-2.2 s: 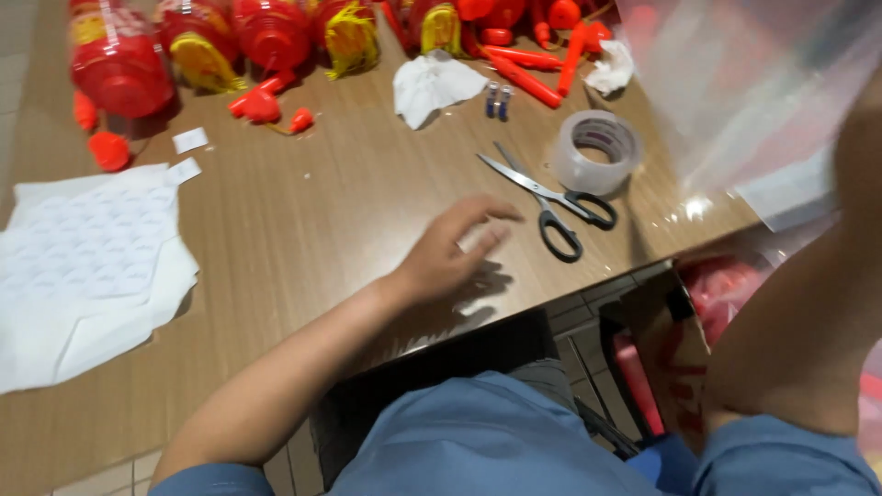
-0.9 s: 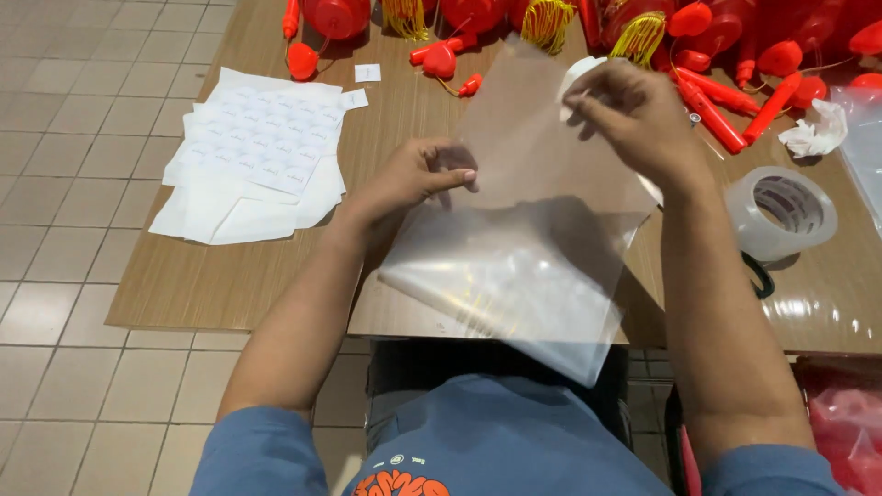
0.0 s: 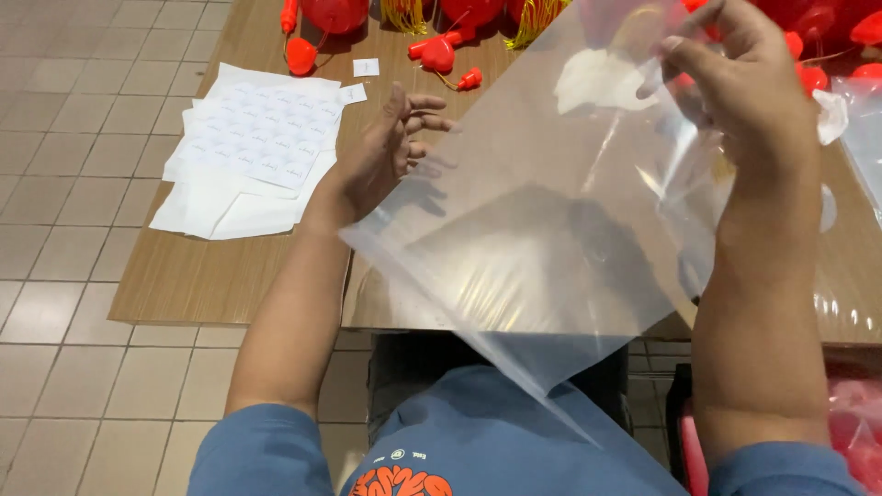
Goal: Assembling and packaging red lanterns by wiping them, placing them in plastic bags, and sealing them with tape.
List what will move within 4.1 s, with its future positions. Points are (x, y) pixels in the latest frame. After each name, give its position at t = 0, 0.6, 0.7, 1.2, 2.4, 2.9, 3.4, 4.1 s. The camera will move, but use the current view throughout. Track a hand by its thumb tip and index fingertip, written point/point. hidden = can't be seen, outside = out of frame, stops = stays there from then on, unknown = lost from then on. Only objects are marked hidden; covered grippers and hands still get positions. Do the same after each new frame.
clear plastic bag: (551, 220) (525, 207) (503, 169) (493, 154) (511, 212) stops
red floral lantern with heart ornament: (469, 8) (469, 8) (469, 8) (469, 8) (469, 8) (469, 8) (469, 8) outside
red tube handle: (436, 44) (436, 44) (436, 44) (436, 44) (436, 44) (428, 43) (432, 14) (463, 56)
small red handle cap on a wire: (469, 80) (469, 80) (469, 80) (469, 80) (469, 80) (484, 79) (500, 78) hidden
left hand: (394, 86)/(443, 107) (394, 157)/(393, 125) (354, 102)/(338, 80) (316, 75)/(316, 73) (490, 198)/(486, 149) (498, 202)/(505, 190) (491, 194)/(496, 187) (489, 182)/(493, 183)
right hand: (667, 44)/(675, 41) (673, 110)/(677, 114) (655, 108)/(658, 121) (640, 123)/(656, 126) (498, 74)/(503, 64) (414, 57)/(409, 39) (426, 12)/outside (450, 77)/(454, 57)

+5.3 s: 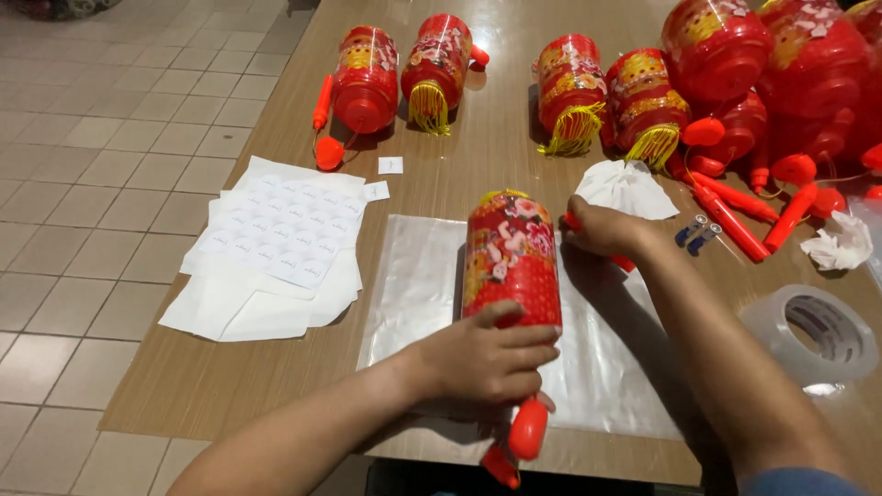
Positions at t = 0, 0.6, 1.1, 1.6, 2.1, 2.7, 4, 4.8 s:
red floral lantern with heart ornament: (511, 269) (486, 264) (471, 257) (461, 251) (477, 250) (479, 263) (445, 211) (511, 217)
red floral lantern with yellow tassel: (436, 63) (436, 63) (436, 63) (435, 56) (481, 94) (492, 99) (518, 121) (518, 121)
small red handle cap on a wire: (502, 466) hidden hidden hidden hidden (462, 468) (497, 349) (536, 322)
left hand: (555, 410)/(524, 380) (536, 387)/(523, 381) (533, 387)/(519, 369) (529, 391)/(522, 366) (509, 383)/(531, 344) (524, 408)/(528, 356) (486, 249)/(477, 248) (537, 338)/(543, 306)
right hand: (566, 238)/(573, 220) (448, 116)/(459, 117) (454, 119)/(455, 127) (439, 117)/(443, 119) (509, 161)/(507, 155) (495, 150)/(473, 125) (496, 351)/(480, 328) (534, 288)/(542, 294)

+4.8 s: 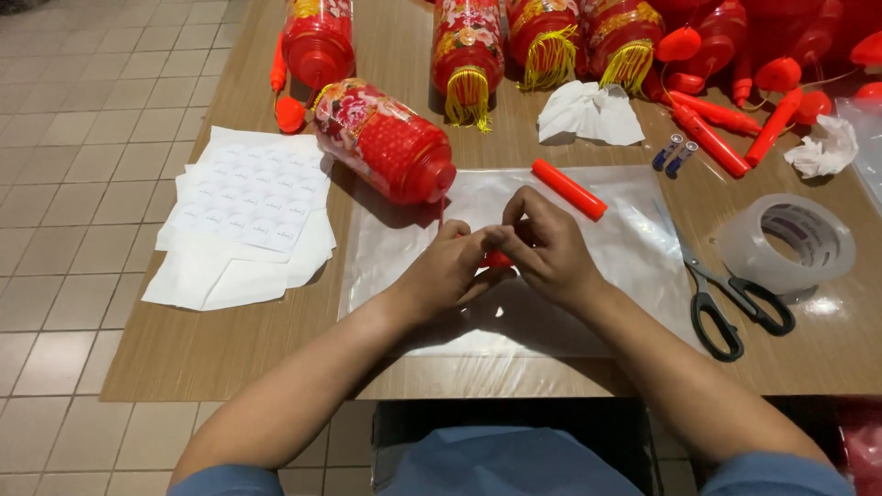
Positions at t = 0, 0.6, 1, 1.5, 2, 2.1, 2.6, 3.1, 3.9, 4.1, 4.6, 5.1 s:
red tube handle: (569, 189) (542, 198) (567, 173) (588, 175) (593, 197) (556, 231) (515, 241) (515, 237) (497, 211) (499, 215) stops
small red handle cap on a wire: (498, 258) (481, 229) (476, 221) (486, 230) (532, 261) stops
blue and silver battery: (667, 152) (667, 152) (667, 152) (667, 152) (667, 152) (667, 152) (667, 152) (663, 142) (567, 172) (559, 181) hidden hidden
blue and silver battery: (681, 158) (681, 158) (681, 158) (681, 158) (681, 158) (681, 158) (681, 158) (672, 150) (584, 208) (576, 214) (587, 184) (558, 185)
left hand: (506, 276)/(509, 243) (493, 247)/(487, 214) (483, 239)/(481, 204) (491, 247)/(494, 215) (509, 277)/(515, 244) (503, 276)/(517, 241) (484, 259)/(499, 236) (495, 253)/(500, 225) (485, 239)/(487, 217) (489, 241)/(490, 219) stops
right hand: (492, 223)/(503, 230) (540, 212)/(545, 192) (571, 182)/(579, 153) (605, 159)/(563, 135) (579, 170)/(572, 152) (541, 192)/(526, 199) (648, 123)/(670, 107) (648, 148)/(660, 139) (559, 185)/(559, 160) (547, 193)/(546, 167) (536, 241)/(550, 223) (554, 160)/(576, 158)

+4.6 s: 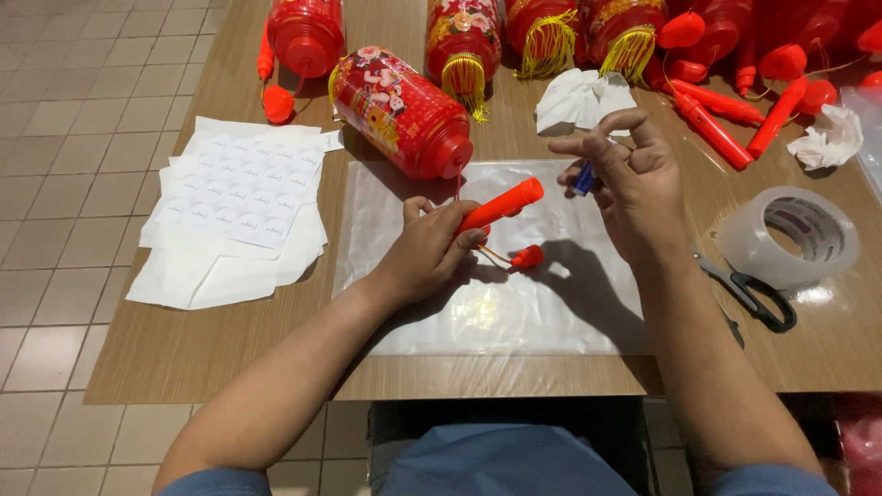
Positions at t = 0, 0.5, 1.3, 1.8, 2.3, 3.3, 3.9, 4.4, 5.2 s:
red tube handle: (496, 207) (499, 212) (488, 210) (595, 155) (531, 214) (518, 225) (514, 225) (514, 225) (519, 234)
small red handle cap on a wire: (528, 258) (528, 258) (528, 258) (533, 258) (458, 200) (467, 216) (466, 220) (464, 223) (477, 232)
blue and silver battery: (587, 175) (557, 178) (508, 176) (615, 108) (502, 202) (482, 219) hidden hidden hidden
left hand: (483, 233)/(484, 213) (482, 237)/(485, 218) (498, 244)/(490, 219) (530, 284)/(542, 242) (452, 208)/(466, 193) (464, 212)/(477, 204) (473, 224)/(479, 210) (477, 232)/(478, 214) (483, 251)/(485, 235)
right hand: (534, 235)/(548, 216) (553, 151)/(576, 149) (490, 235)/(470, 199) (582, 156)/(572, 144) (515, 219)/(506, 211) (500, 239)/(487, 209) (498, 241)/(488, 213) (497, 239)/(492, 213) (496, 244)/(487, 235)

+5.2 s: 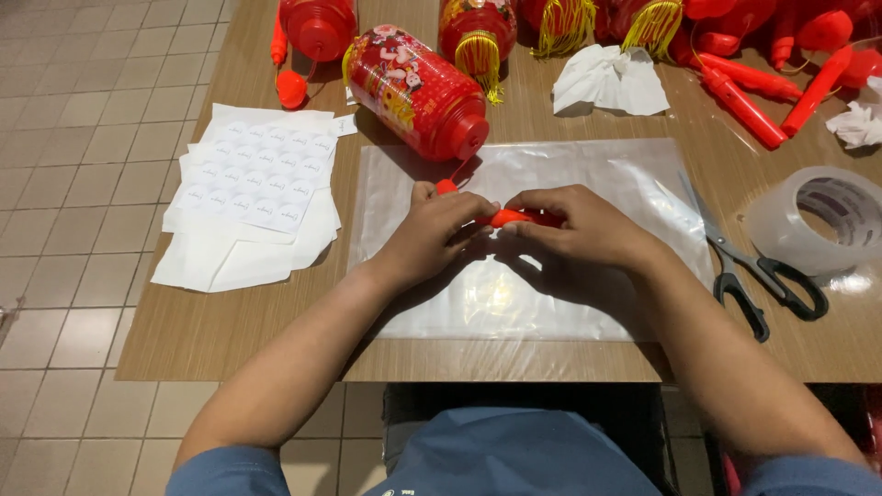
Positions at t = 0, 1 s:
right hand: (508, 228)/(499, 219) (522, 231)/(514, 231)

